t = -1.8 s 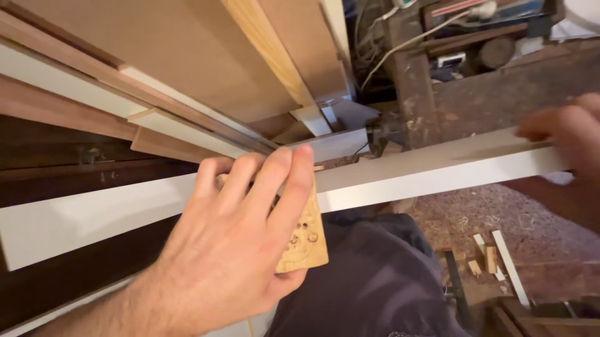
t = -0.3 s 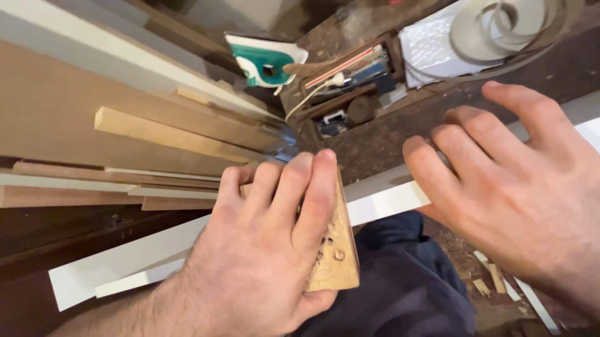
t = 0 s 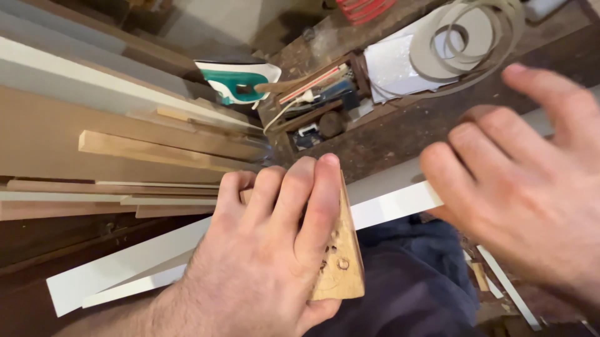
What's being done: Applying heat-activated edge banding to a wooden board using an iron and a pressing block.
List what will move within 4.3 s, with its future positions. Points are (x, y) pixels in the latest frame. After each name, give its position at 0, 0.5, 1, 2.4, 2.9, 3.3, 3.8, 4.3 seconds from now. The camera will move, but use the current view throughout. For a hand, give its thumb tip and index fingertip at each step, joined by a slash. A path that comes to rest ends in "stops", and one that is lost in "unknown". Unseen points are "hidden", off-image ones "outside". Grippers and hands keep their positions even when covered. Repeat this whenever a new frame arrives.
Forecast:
wooden pressing block: (332, 245) outside hidden hidden hidden hidden hidden hidden
long white laminated board: (394, 199) outside outside hidden hidden hidden hidden hidden
left hand: (336, 298)/(330, 157) (578, 268)/outside unknown
right hand: (396, 190)/(459, 165) outside unknown

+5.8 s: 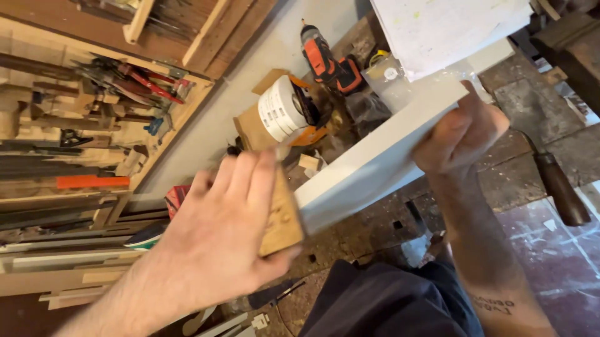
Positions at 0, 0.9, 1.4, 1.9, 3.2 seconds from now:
wooden pressing block: (277, 213) (181, 234) (226, 248) (240, 247) (460, 150)
long white laminated board: (323, 197) (291, 210) (293, 207) (296, 203) (468, 163)
left hand: (298, 261)/(273, 153) (176, 286)/(200, 181) (246, 278)/(223, 201) (269, 286)/(240, 197) (472, 216)/(469, 61)
right hand: (443, 104)/(460, 113) (439, 93)/(448, 113) unknown

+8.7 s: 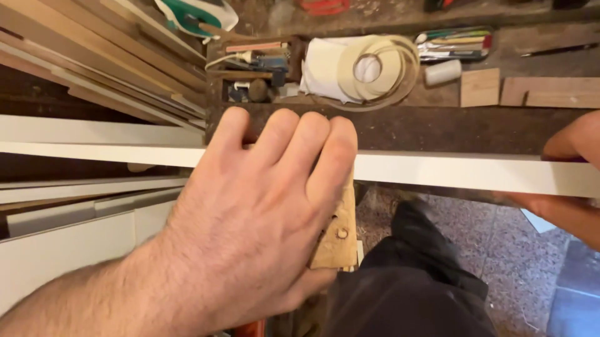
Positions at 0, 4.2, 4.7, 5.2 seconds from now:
wooden pressing block: (336, 225) outside (29, 170) (77, 177)
left hand: (339, 279)/(340, 124) outside (23, 179)/(35, 165) (75, 186)/(81, 169)

